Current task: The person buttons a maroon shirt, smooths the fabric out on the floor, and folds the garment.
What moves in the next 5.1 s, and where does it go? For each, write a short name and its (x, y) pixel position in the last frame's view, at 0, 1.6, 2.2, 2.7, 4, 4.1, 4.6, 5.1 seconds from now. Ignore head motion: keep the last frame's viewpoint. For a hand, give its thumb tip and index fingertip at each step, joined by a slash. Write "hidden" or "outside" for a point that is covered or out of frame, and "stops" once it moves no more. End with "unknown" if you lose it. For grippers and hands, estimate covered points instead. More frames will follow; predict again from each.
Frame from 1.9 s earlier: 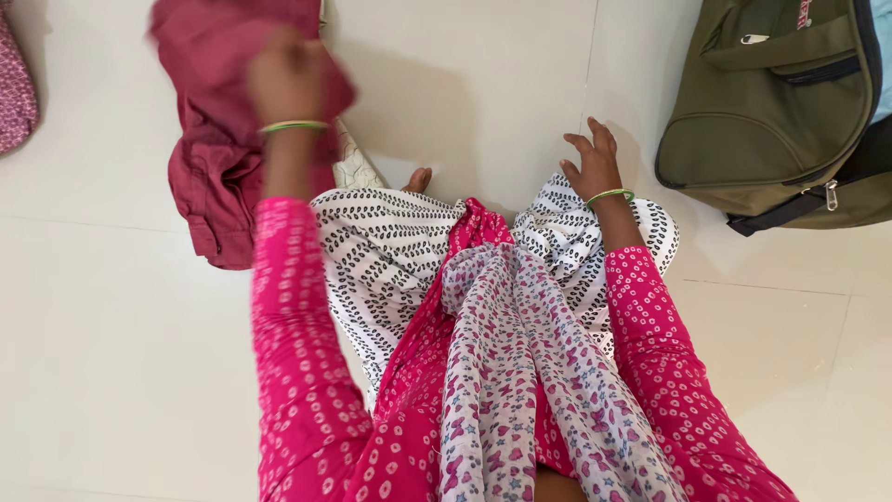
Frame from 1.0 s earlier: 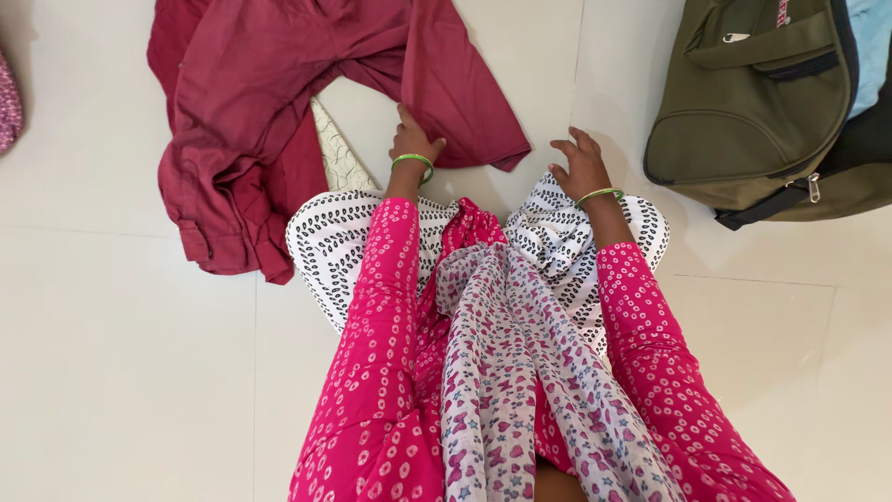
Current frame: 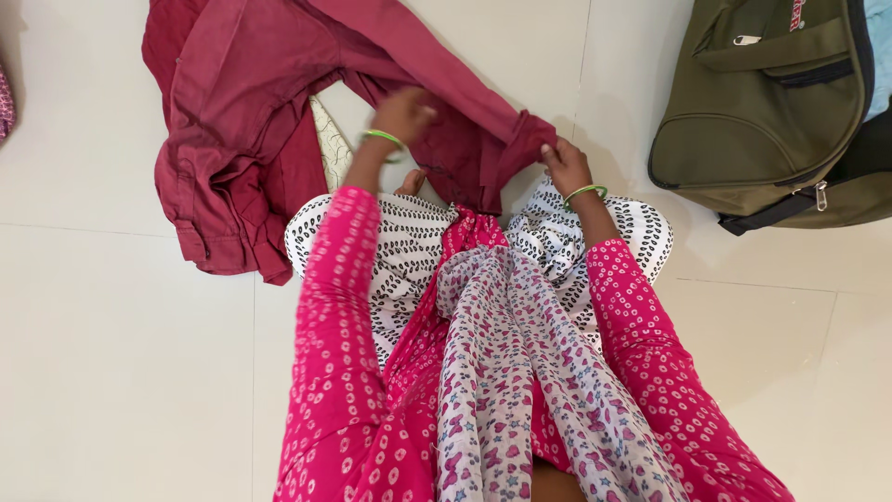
maroon shirt with grey pocket: (383, 49) (396, 45) (408, 40) (404, 38) (431, 50) (431, 51) (449, 41) (522, 70)
right hand: (544, 147)/(540, 142) (535, 159)/(528, 135) (486, 162)/(471, 143) (465, 155)/(478, 133) (565, 81)/(569, 50) (535, 93)/(532, 57) (553, 84)/(564, 47) (585, 120)/(619, 85)

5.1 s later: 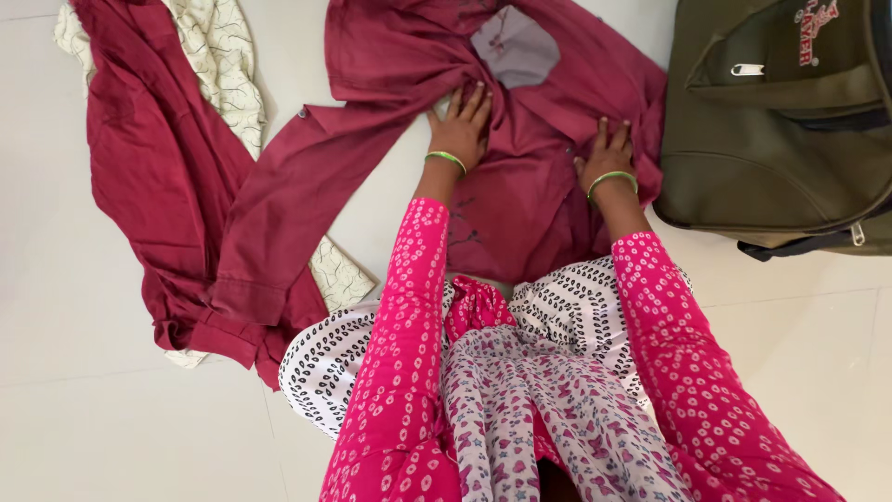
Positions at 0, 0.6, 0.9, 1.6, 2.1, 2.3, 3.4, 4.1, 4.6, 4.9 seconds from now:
maroon shirt with grey pocket: (495, 119) (461, 137) (465, 135) (467, 140) (472, 139) (478, 134) (491, 117) (501, 144) (500, 164) (497, 167)
olive green duffel bag: (787, 123) (787, 123) (788, 123) (797, 135) (781, 162) stops
left hand: (483, 140)/(485, 92) (360, 149)/(345, 133) (309, 147)/(263, 134) (311, 146)/(274, 129) (287, 63)/(285, 54) (365, 24)/(348, 7) (488, 234)/(481, 175) (475, 234)/(477, 202) (478, 267)/(484, 254) (476, 273)/(481, 266)
right hand: (573, 160)/(605, 116) (560, 209)/(563, 181) (656, 127)/(664, 100) (692, 116)/(704, 68) (637, 99)/(653, 54) (550, 94)/(547, 49) (549, 200)/(550, 144) (556, 214)/(560, 198) (561, 247)/(566, 229) (607, 198)/(601, 173)

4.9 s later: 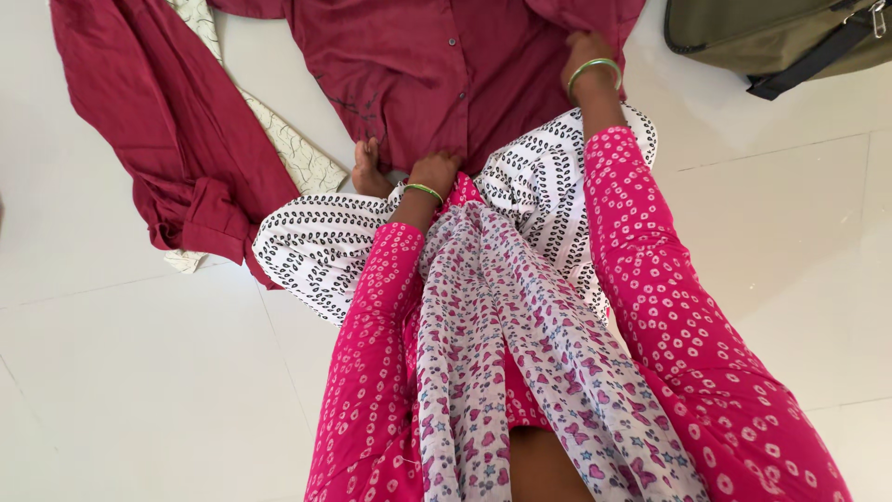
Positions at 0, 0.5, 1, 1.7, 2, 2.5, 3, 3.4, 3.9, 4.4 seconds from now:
maroon shirt with grey pocket: (460, 49) (458, 53) (459, 50) (455, 56) (454, 54) (459, 59) (457, 76) (460, 84) (465, 75) (468, 83)
left hand: (451, 168)/(456, 162) (454, 163)/(454, 161) (452, 142)/(449, 138) (442, 139)/(438, 133) (442, 138)/(438, 132) (445, 134)/(442, 127) (439, 134)/(434, 127) (440, 139)/(436, 132) (464, 171)/(480, 153) (463, 167)/(472, 155)
right hand: (577, 71)/(569, 44) (596, 56)/(600, 38) (595, 63)/(601, 37) (601, 59)/(598, 52) (579, 65)/(598, 49) (598, 43)/(604, 38) (541, 68)/(545, 47) (529, 117)/(505, 99) (501, 164)/(489, 152) (525, 92)/(516, 81)

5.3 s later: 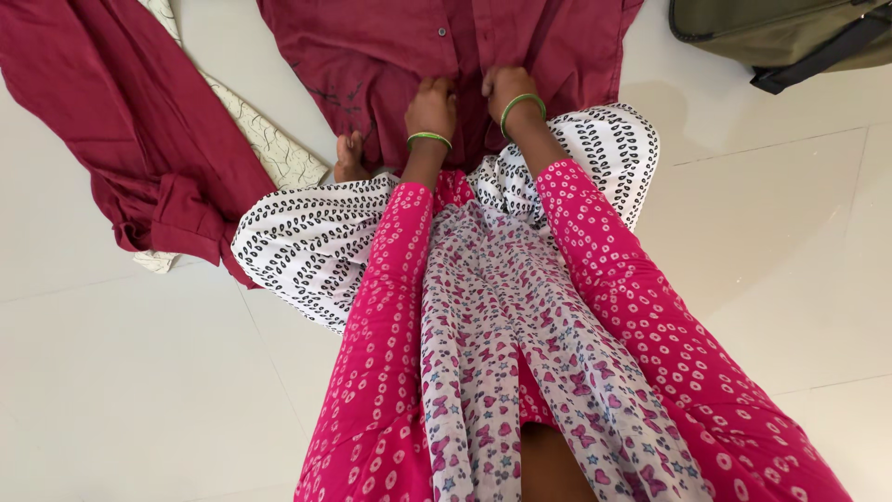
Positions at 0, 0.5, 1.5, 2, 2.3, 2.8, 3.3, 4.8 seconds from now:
right hand: (496, 95)/(488, 90) (486, 90)/(495, 70) (472, 97)/(480, 80) (471, 100)/(477, 82) (471, 100)/(476, 82) (469, 101)/(475, 86) (464, 101)/(473, 88) (467, 93)/(471, 84)

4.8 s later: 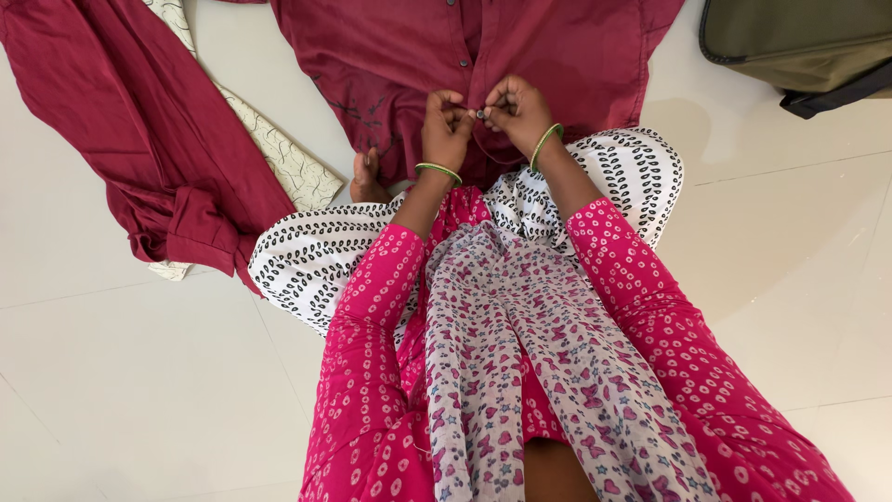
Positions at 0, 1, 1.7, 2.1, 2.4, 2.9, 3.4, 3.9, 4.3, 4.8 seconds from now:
maroon shirt with grey pocket: (470, 56) (469, 64) (471, 54) (471, 48) (471, 41) (466, 30) (462, 31) (460, 37) (460, 43) (462, 44)
left hand: (472, 113)/(458, 99) (466, 110)/(450, 96) (462, 83)/(458, 72) (457, 77)/(452, 69) (454, 85)/(450, 75) (460, 58)/(459, 49) (459, 56)/(458, 45) (457, 55)/(454, 46) (458, 56)/(454, 50) (461, 50)/(457, 53)
right hand: (487, 111)/(492, 102) (511, 78)/(504, 65) (476, 84)/(476, 69) (492, 78)/(484, 68) (488, 64)/(496, 62) (480, 52)/(494, 23) (474, 52)/(485, 23) (470, 52)/(479, 27) (475, 51)/(478, 31) (468, 64)/(481, 48)

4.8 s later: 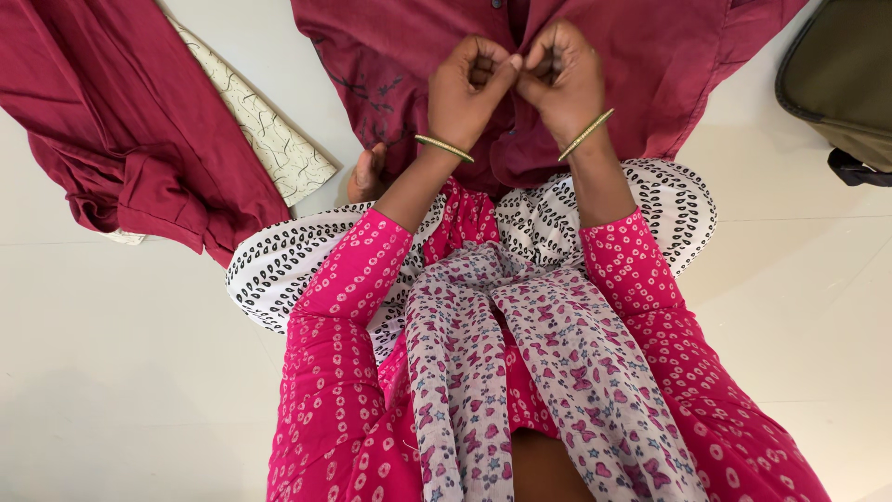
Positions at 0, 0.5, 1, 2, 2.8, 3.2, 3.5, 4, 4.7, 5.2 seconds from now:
maroon shirt with grey pocket: (513, 49) (511, 49) (508, 38) (512, 33) (510, 33) (508, 30) (509, 28) (507, 26) stops
left hand: (511, 60)/(504, 61) (502, 61)/(495, 60) (504, 69)/(490, 55) (493, 71)/(483, 29) (510, 122)/(503, 99) (491, 89)/(496, 65) (483, 88)/(494, 48) (483, 72)/(481, 63) (488, 43)/(488, 33) (498, 45)/(498, 35)
right hand: (514, 71)/(537, 61) (508, 81)/(528, 71) (509, 85)/(526, 82) (555, 36)/(561, 18) (524, 61)/(523, 45) (512, 71)/(505, 36) (510, 62)/(517, 44) (526, 54)/(533, 42) (518, 58)/(539, 28) (514, 57)/(534, 25)

